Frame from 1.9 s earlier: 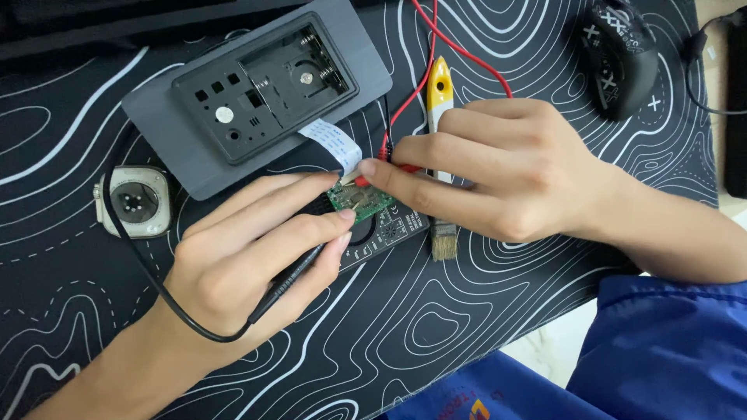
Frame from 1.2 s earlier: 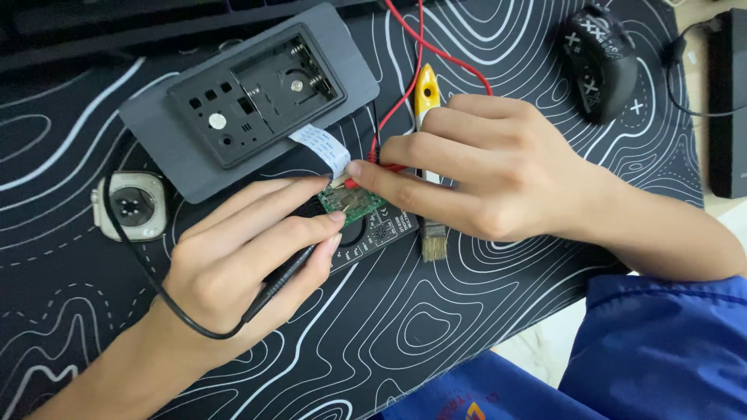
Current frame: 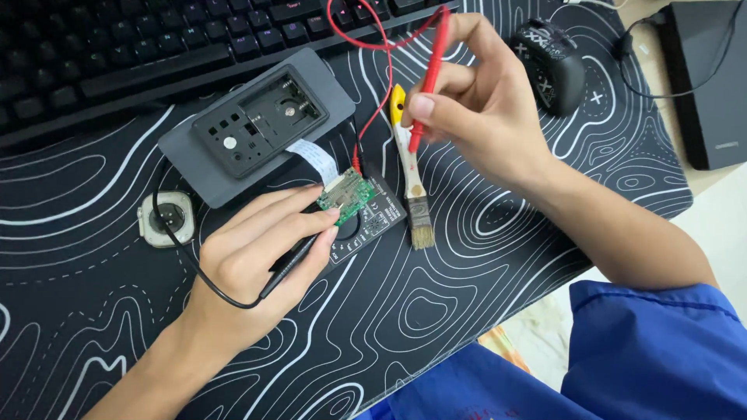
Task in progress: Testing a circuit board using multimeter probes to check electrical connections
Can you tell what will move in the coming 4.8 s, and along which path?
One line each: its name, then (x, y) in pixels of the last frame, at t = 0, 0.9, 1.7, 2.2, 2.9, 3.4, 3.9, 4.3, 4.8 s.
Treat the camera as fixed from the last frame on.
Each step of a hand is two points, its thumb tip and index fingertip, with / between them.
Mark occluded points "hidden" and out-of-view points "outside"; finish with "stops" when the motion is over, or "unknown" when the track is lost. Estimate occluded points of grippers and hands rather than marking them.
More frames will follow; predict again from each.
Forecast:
red multimeter probe: (430, 82) (397, 162) (395, 162) (397, 160) stops
right hand: (413, 103)/(436, 55) (376, 184)/(369, 174) (380, 179)/(367, 180) (380, 177)/(365, 175) (375, 180)/(359, 169) stops

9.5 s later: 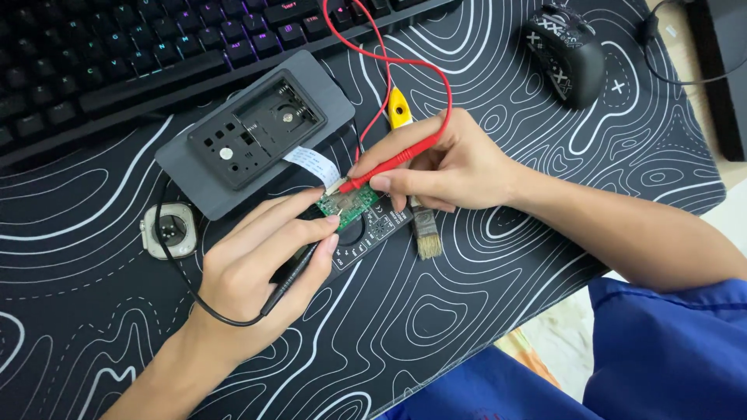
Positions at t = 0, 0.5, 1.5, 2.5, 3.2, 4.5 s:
red multimeter probe: (390, 165) (394, 160) (396, 158) (398, 150) (403, 161) (389, 168)
right hand: (376, 185)/(353, 172) (375, 181)/(355, 171) (377, 174)/(356, 168) (379, 166)/(363, 162) (378, 178)/(366, 172) (370, 193)/(353, 179)

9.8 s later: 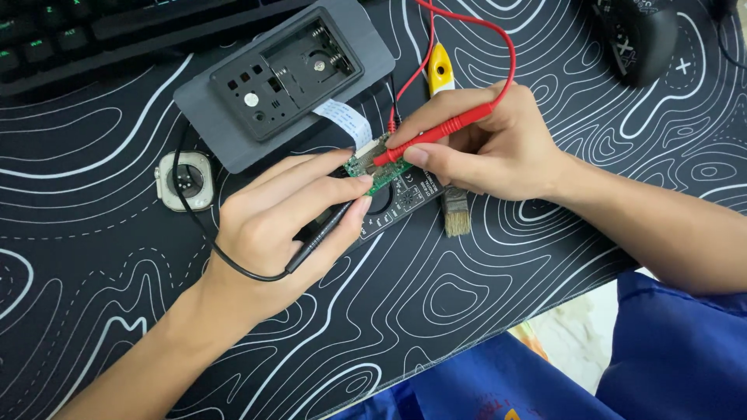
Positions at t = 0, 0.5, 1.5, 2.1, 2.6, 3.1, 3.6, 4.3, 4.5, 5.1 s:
left hand: (361, 196)/(365, 183) (361, 195)/(367, 182) (362, 197)/(360, 190) (361, 198)/(362, 187) (360, 197)/(362, 185) (361, 198)/(362, 187) (362, 200)/(361, 189) (362, 199)/(363, 187) (358, 200)/(356, 195) (360, 199)/(362, 190)

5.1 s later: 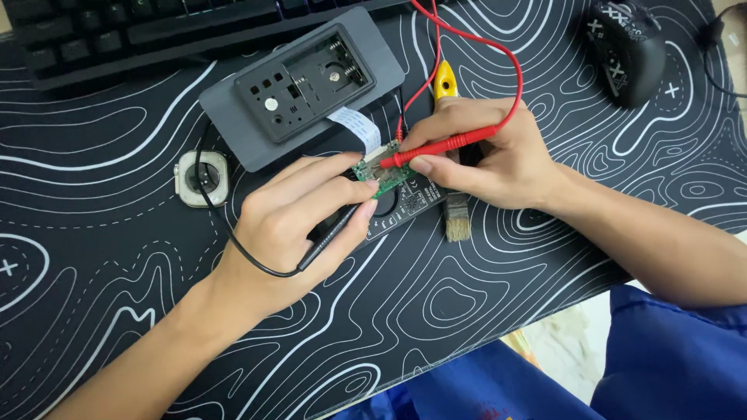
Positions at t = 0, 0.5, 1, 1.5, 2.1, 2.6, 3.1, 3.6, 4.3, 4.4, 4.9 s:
red multimeter probe: (440, 146) (438, 148) (438, 147) (439, 148) (437, 148) (444, 139) (441, 140) (446, 130) (448, 129) (447, 130) (442, 137)
right hand: (412, 162)/(401, 147) (413, 163)/(400, 143) (413, 161)/(401, 144) (414, 161)/(401, 144) (412, 161)/(399, 144) (415, 154)/(408, 140) (413, 155)/(405, 139) (418, 142)/(413, 132) (418, 141)/(413, 131) (417, 143)/(411, 131) (412, 152)/(403, 139)

